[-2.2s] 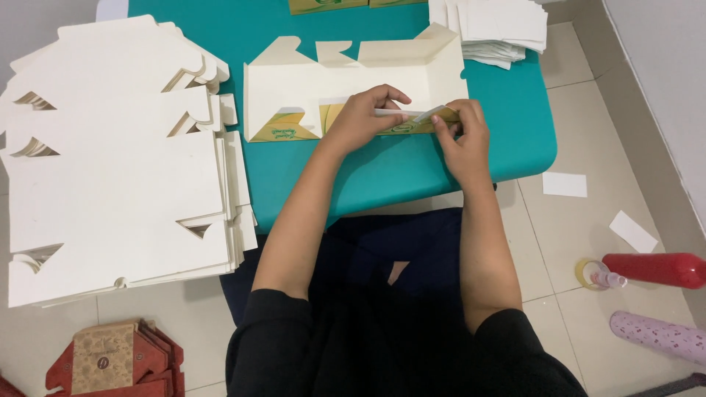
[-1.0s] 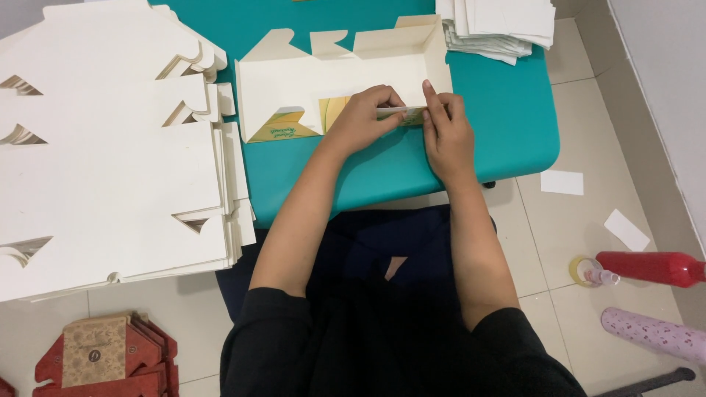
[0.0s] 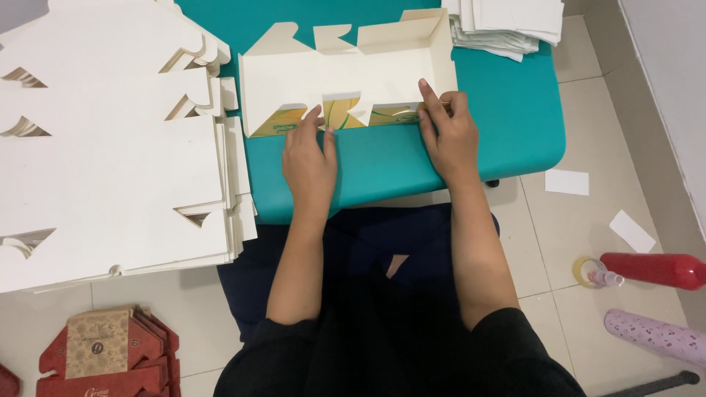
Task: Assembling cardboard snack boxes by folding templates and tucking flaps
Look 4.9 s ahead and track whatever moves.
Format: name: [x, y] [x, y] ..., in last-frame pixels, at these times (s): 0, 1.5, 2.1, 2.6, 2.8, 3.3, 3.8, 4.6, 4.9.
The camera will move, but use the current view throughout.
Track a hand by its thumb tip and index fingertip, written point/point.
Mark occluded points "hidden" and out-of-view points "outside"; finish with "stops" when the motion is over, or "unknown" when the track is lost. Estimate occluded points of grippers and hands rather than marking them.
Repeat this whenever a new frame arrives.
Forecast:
yellow and white snack box: [349, 75] [366, 66] [365, 61] [358, 67] [357, 80] [377, 99] [424, 81] [423, 71] [424, 72]
left hand: [329, 132]/[319, 110] [398, 100]/[393, 109] [409, 112]/[411, 102] [392, 122]/[394, 120] [369, 136]/[369, 140] [344, 129]/[342, 141] [374, 168]/[371, 122] [381, 122]/[375, 121] [381, 123]/[379, 120]
right hand: [424, 108]/[419, 79] [423, 110]/[416, 86] [421, 112]/[414, 88] [480, 104]/[486, 71] [480, 100]/[481, 73] [424, 116]/[403, 111] [401, 136]/[386, 124] [431, 113]/[424, 104] [422, 116]/[424, 107]

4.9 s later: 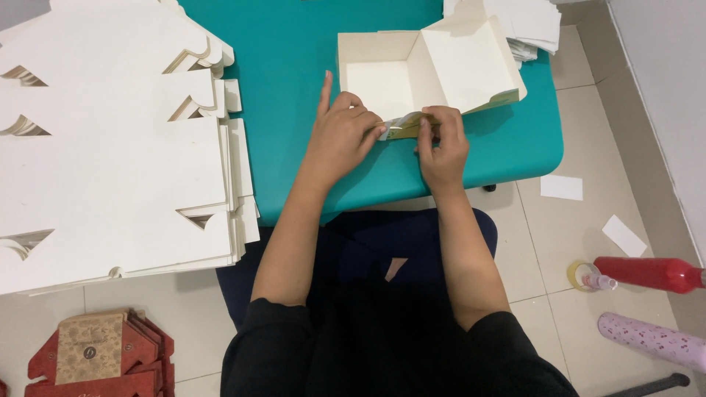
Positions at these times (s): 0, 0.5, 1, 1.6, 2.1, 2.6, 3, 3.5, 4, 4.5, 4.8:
yellow and white snack box: [426, 77] [424, 76] [421, 77] [420, 79] [421, 77] [420, 79] [422, 79] [421, 76] [389, 80] [359, 89] [354, 89]
left hand: [382, 127]/[380, 124] [386, 127]/[378, 124] [372, 119]/[370, 112] [370, 119]/[365, 113] [376, 125]/[372, 120] [379, 124]/[374, 119] [377, 129]/[377, 122] [379, 123]/[381, 122] [345, 102]/[335, 83] [362, 170]/[333, 126] [358, 179]/[318, 116]
right hand: [424, 121]/[426, 112] [408, 124]/[393, 112] [406, 124]/[391, 111] [404, 127]/[390, 116] [408, 126]/[392, 115] [406, 127]/[390, 118] [405, 128]/[392, 119] [400, 129]/[387, 111] [385, 148]/[401, 133] [431, 101]/[416, 96] [517, 58]/[529, 23]

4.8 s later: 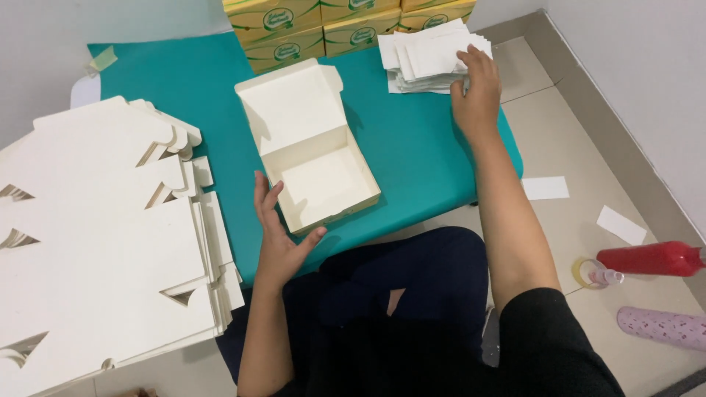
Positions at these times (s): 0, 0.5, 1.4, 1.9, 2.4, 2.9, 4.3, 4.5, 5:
yellow and white snack box: [309, 149] [310, 144] [313, 151] [308, 156] [308, 156] [313, 148] [338, 100] [335, 102] [336, 114]
white paper napkin: [443, 55] [450, 56] [467, 29] [337, 157] [314, 198] [321, 144] stops
left hand: [329, 229]/[281, 180] [328, 223]/[284, 176] [318, 227]/[274, 179] [281, 216]/[268, 187] [276, 214]/[271, 189] [289, 201]/[279, 175] [265, 93]/[280, 77] [266, 102]/[287, 83] [293, 113]/[277, 75]
right hand: [458, 85]/[459, 56] [434, 83]/[429, 64] [484, 27]/[478, 15] [364, 114]/[356, 105] [324, 204]/[335, 207] [380, 89]/[359, 91] [374, 78]/[375, 56] [396, 70]/[372, 61] [372, 105]/[366, 74]

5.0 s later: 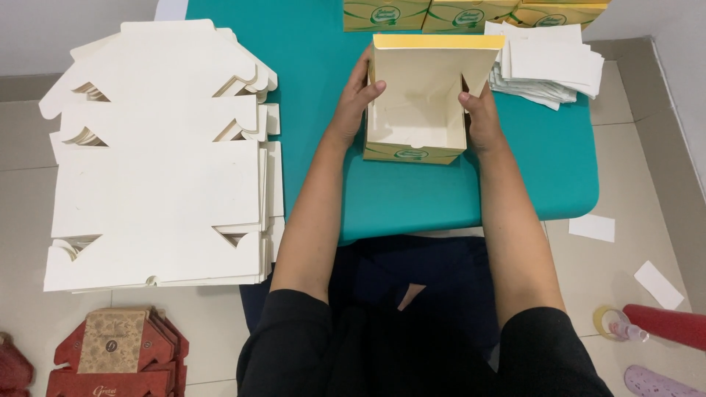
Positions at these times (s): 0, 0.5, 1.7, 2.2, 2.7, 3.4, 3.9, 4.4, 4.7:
left hand: [383, 88]/[376, 44] [375, 83]/[376, 41] [377, 90]/[373, 47] [377, 91]/[373, 47] [378, 91]/[374, 49] [368, 87]/[369, 49] [358, 83]/[376, 78] [351, 75]/[358, 64] [378, 125]/[374, 110]
right hand: [463, 101]/[464, 66] [471, 103]/[465, 68] [459, 94]/[465, 62] [458, 97]/[464, 62] [462, 105]/[466, 67] [448, 93]/[463, 58] [447, 124]/[470, 55] [459, 125]/[462, 102] [465, 126]/[464, 102]

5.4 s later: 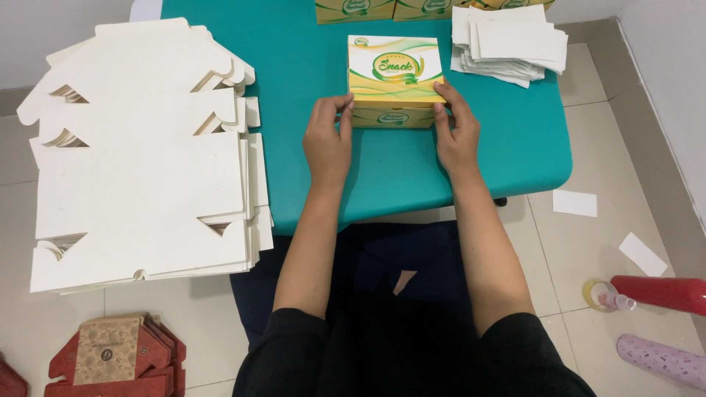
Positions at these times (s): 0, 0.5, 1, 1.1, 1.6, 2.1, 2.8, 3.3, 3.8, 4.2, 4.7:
yellow and white snack box: [394, 79] [397, 81] [393, 78] [393, 78] [394, 80] [388, 73] outside outside outside stops
flat cardboard box template: [139, 150] [139, 150] [139, 150] [139, 150] [139, 150] [139, 150] [139, 150] [139, 150] [139, 150] [126, 166] [99, 194]
left hand: [347, 104]/[351, 97] [354, 111]/[353, 108] [347, 120]/[354, 99] [347, 120]/[352, 98] [348, 123]/[352, 96] [373, 116]/[341, 93] outside outside [277, 36]/outside [159, 266]/[127, 205] [151, 271]/[130, 222]
right hand: [440, 103]/[434, 84] [445, 104]/[437, 86] [466, 104]/[440, 102] [465, 103]/[439, 104] [461, 106]/[438, 109] [447, 99]/[435, 94] [389, 19]/outside [392, 0]/outside [309, 115]/[299, 87] [234, 263]/[212, 221] [227, 259]/[215, 226]

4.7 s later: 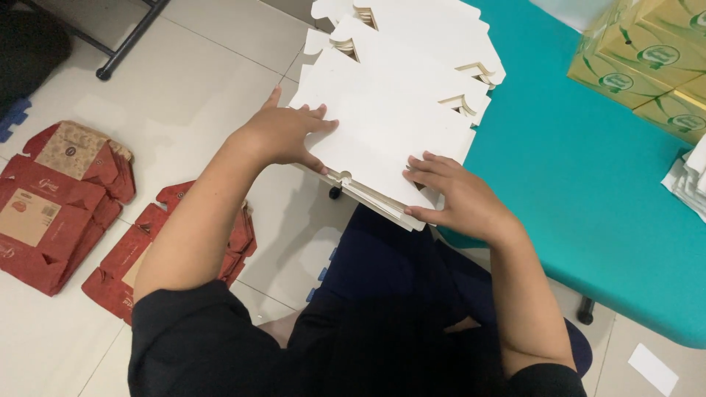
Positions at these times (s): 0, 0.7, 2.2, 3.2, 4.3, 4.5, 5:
flat cardboard box template: [388, 94] [425, 95] [662, 204] [660, 204] [674, 213] [684, 225] [698, 244]
left hand: [328, 173]/[334, 123] [296, 134]/[318, 121] [539, 264]/[565, 235] [493, 252]/[522, 214] [505, 253]/[531, 216] [516, 257]/[532, 227] [544, 294]/[576, 262]
right hand: [409, 210]/[410, 176] [404, 181]/[390, 155] [550, 256]/[573, 233] [517, 253]/[541, 225] [562, 278]/[582, 253] [569, 289]/[573, 263] [633, 240]/[630, 213]

